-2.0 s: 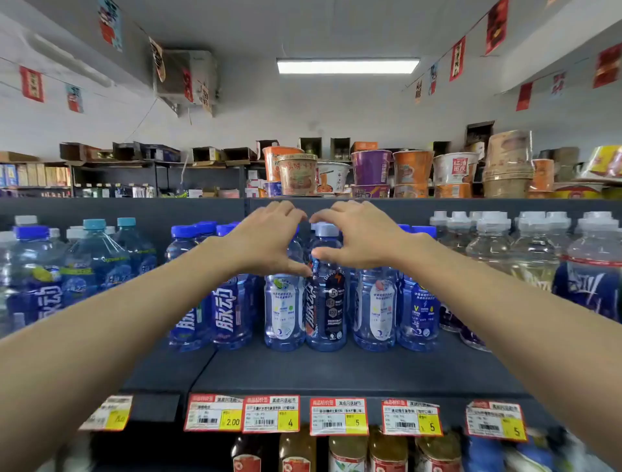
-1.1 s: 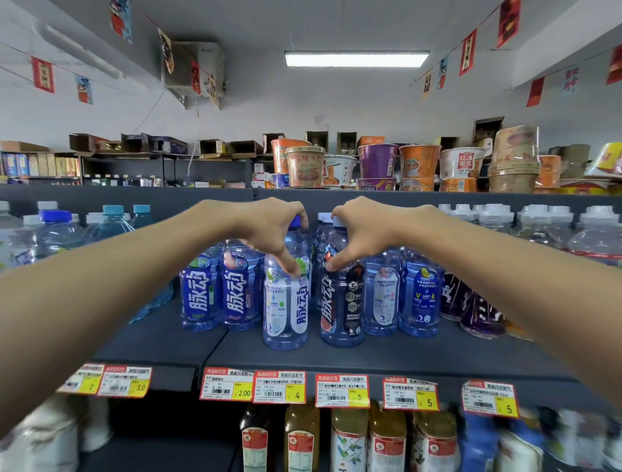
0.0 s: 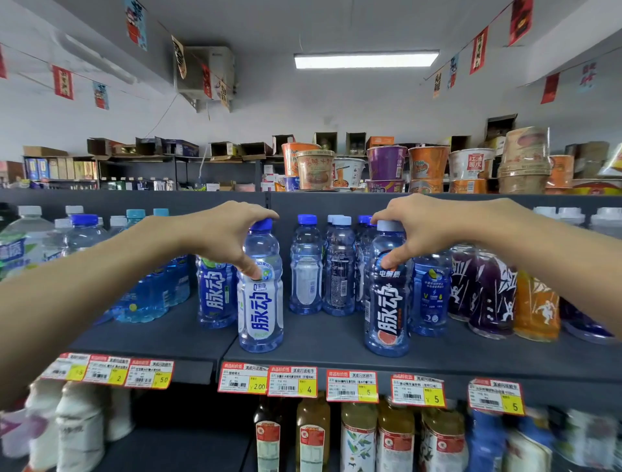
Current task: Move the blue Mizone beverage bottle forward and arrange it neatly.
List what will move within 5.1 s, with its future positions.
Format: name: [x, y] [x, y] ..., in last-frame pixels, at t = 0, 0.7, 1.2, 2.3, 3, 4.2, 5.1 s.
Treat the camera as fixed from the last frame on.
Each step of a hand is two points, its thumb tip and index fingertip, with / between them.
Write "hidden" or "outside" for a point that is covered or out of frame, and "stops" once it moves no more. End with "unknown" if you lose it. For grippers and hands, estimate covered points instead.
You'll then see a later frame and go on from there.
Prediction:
white-label lime Mizone bottle: [260, 290] [259, 293] [259, 293] [259, 293] [259, 293] [280, 292] [290, 284]
dark-label electrolyte Mizone bottle: [387, 290] [390, 294] [390, 294] [390, 294] [390, 294] [351, 294] [344, 286]
left hand: [261, 276]/[274, 211] [322, 224]/[316, 208] [309, 228]/[309, 216] [308, 254]/[307, 217] [315, 234]/[313, 225] [306, 206]/[295, 236] [298, 362]/[285, 312]
right hand: [377, 263]/[371, 218] [346, 216]/[331, 210] [331, 221]/[339, 218] [340, 252]/[357, 222] [328, 234]/[339, 218] [328, 197]/[331, 236] [325, 357]/[344, 309]

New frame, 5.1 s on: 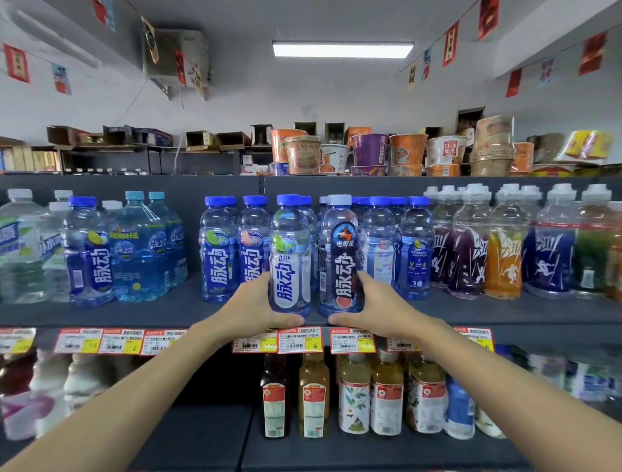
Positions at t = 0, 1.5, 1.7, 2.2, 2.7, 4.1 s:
white-label lime Mizone bottle: [290, 258] [292, 259] [295, 256] [308, 252] stops
dark-label electrolyte Mizone bottle: [340, 258] [337, 259] [340, 257] [353, 251] stops
white-label peach Mizone bottle: [379, 248] [379, 248] [379, 248] [379, 248] [381, 242] [425, 254]
blue-label lemon Mizone bottle: [416, 249] [416, 249] [416, 249] [416, 249] [418, 243] [447, 254]
left hand: [304, 322]/[288, 283] [301, 320]/[286, 289] [316, 305]/[259, 239] [410, 274]/[402, 224] [399, 270]/[356, 250] [417, 310]/[389, 272]
right hand: [328, 317]/[341, 277] [326, 315]/[341, 278] [338, 310]/[350, 269] [419, 264]/[429, 236] [401, 268]/[427, 245] [436, 312]/[438, 273]

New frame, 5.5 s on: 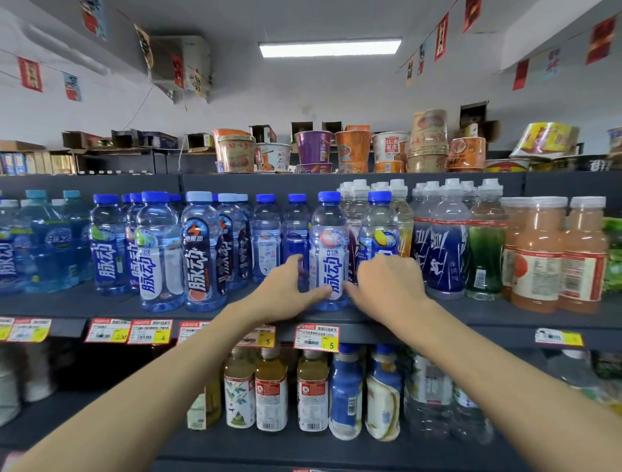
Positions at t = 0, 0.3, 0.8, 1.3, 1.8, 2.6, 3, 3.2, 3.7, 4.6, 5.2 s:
white-label peach Mizone bottle: [329, 253] [302, 243] [302, 243] [302, 243] [302, 243] [302, 243] [302, 243] [302, 243] [302, 243] [302, 243] [324, 252]
blue-label lemon Mizone bottle: [379, 241] [364, 275] [364, 275] [364, 275] [364, 275] [364, 275] [364, 275] [364, 275] [364, 275] [364, 275] [381, 250]
white-label peach Mizone bottle: [266, 239] [266, 239] [257, 247] [258, 241] [255, 242] [247, 242] [244, 242] [244, 242] [240, 242] [239, 255] [239, 255]
blue-label lemon Mizone bottle: [296, 236] [296, 236] [292, 248] [294, 246] [295, 244] [288, 248] [288, 248] [286, 248] [287, 249] [284, 242] [284, 242]
left hand: [331, 290]/[305, 255] [273, 266]/[272, 235] [273, 243]/[269, 182] [281, 223]/[273, 193] [272, 213]/[267, 200] [260, 240]/[265, 208] [263, 242]/[266, 209] [264, 241]/[269, 208] [267, 243]/[268, 208] [284, 220]/[284, 188] [341, 282]/[322, 268]
right hand: [341, 277]/[368, 281] [291, 264]/[296, 256] [286, 211]/[291, 195] [296, 211]/[302, 205] [281, 202]/[300, 194] [287, 235]/[301, 205] [284, 233]/[297, 205] [282, 233]/[299, 205] [279, 239]/[298, 210] [301, 220]/[308, 189] [364, 266]/[403, 246]

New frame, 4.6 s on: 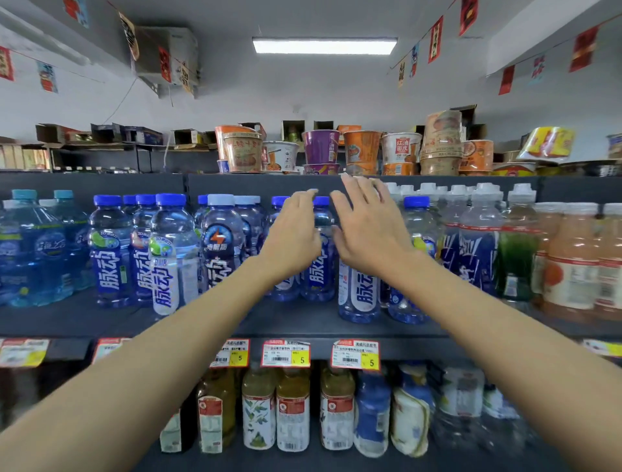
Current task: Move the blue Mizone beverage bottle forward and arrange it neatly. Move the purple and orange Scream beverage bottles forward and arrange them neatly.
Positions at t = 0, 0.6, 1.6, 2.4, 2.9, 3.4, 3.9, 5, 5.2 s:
white-label peach Mizone bottle: [360, 284] [362, 259] [287, 263] [284, 261] stops
blue-label lemon Mizone bottle: [416, 248] [418, 259] [335, 263] stops
orange Scream bottle: hidden [430, 246] [430, 246] [430, 246] [430, 246] [430, 246] [430, 246] [446, 244] [443, 245]
left hand: [313, 226]/[312, 191] [377, 294]/[355, 278] [296, 329]/[275, 288] [293, 323]/[270, 292] [289, 318]/[265, 296] [287, 323]/[260, 296] [287, 323]/[262, 299] [406, 291]/[372, 278] [403, 291]/[372, 282]
right hand: [335, 227]/[341, 193] [401, 276]/[439, 253] [319, 331]/[343, 279] [322, 327]/[338, 289] [318, 325]/[334, 289] [320, 327]/[334, 289] [318, 327]/[334, 288] [412, 284]/[433, 273] [411, 285]/[433, 276]

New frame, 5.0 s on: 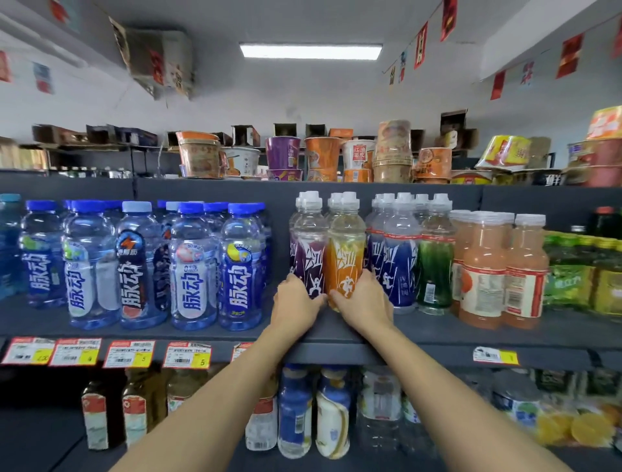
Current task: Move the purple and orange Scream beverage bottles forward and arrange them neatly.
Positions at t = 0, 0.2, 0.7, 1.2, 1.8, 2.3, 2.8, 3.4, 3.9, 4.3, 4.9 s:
purple Scream bottle: [310, 251] [310, 252] [313, 258] [314, 260] [310, 259] [305, 260] [304, 260] [329, 262] [381, 262] [376, 263] [376, 263]
orange Scream bottle: [347, 251] [346, 252] [354, 260] [356, 261] [362, 260] [367, 260] [368, 261] [395, 263] [420, 262] stops
purple Scream bottle: [294, 234] [294, 234] [294, 234] [294, 234] [294, 234] [294, 234] [294, 234] [294, 234] [294, 234] [294, 234] [304, 246]
orange Scream bottle: hidden hidden [354, 248] [354, 248] [354, 248] [354, 248] [354, 248] [354, 248] [354, 248] [354, 248] [328, 241]
left hand: [326, 295]/[298, 282] [324, 296]/[299, 286] [329, 307]/[299, 297] [331, 314]/[308, 291] [325, 313]/[300, 296] [324, 307]/[295, 295] [319, 329]/[295, 297] [346, 327]/[319, 296] [398, 327]/[367, 297] [350, 285]/[329, 271] [297, 285]/[289, 281]
right hand: [332, 289]/[357, 279] [332, 290]/[357, 281] [338, 301]/[360, 287] [350, 315]/[364, 280] [356, 314]/[372, 282] [352, 306]/[373, 285] [358, 331]/[370, 291] [384, 329]/[392, 293] [407, 327]/[422, 291] [371, 289]/[380, 266] [313, 294]/[343, 265]

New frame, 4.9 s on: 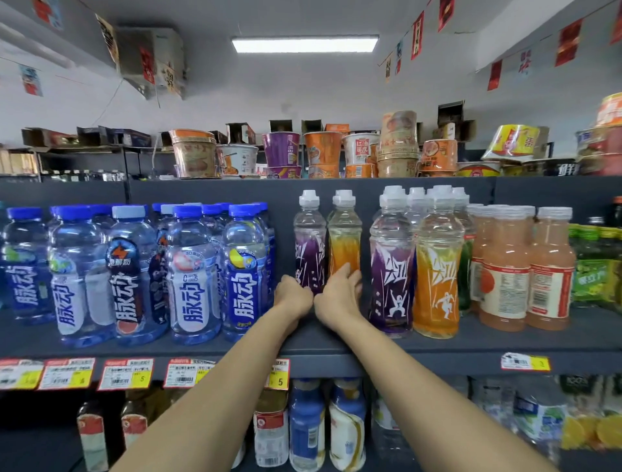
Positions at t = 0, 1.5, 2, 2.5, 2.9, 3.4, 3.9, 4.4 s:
left hand: [304, 290]/[295, 285] [303, 292]/[295, 280] [309, 291]/[290, 279] [319, 292]/[282, 281] [315, 293]/[281, 284] [315, 295]/[281, 286] [310, 302]/[289, 290] [309, 299]/[290, 290]
right hand: [322, 299]/[352, 266] [322, 301]/[352, 277] [326, 301]/[354, 280] [342, 292]/[358, 281] [339, 290]/[362, 276] [348, 287]/[363, 276] [342, 297]/[363, 273] [336, 297]/[363, 272]

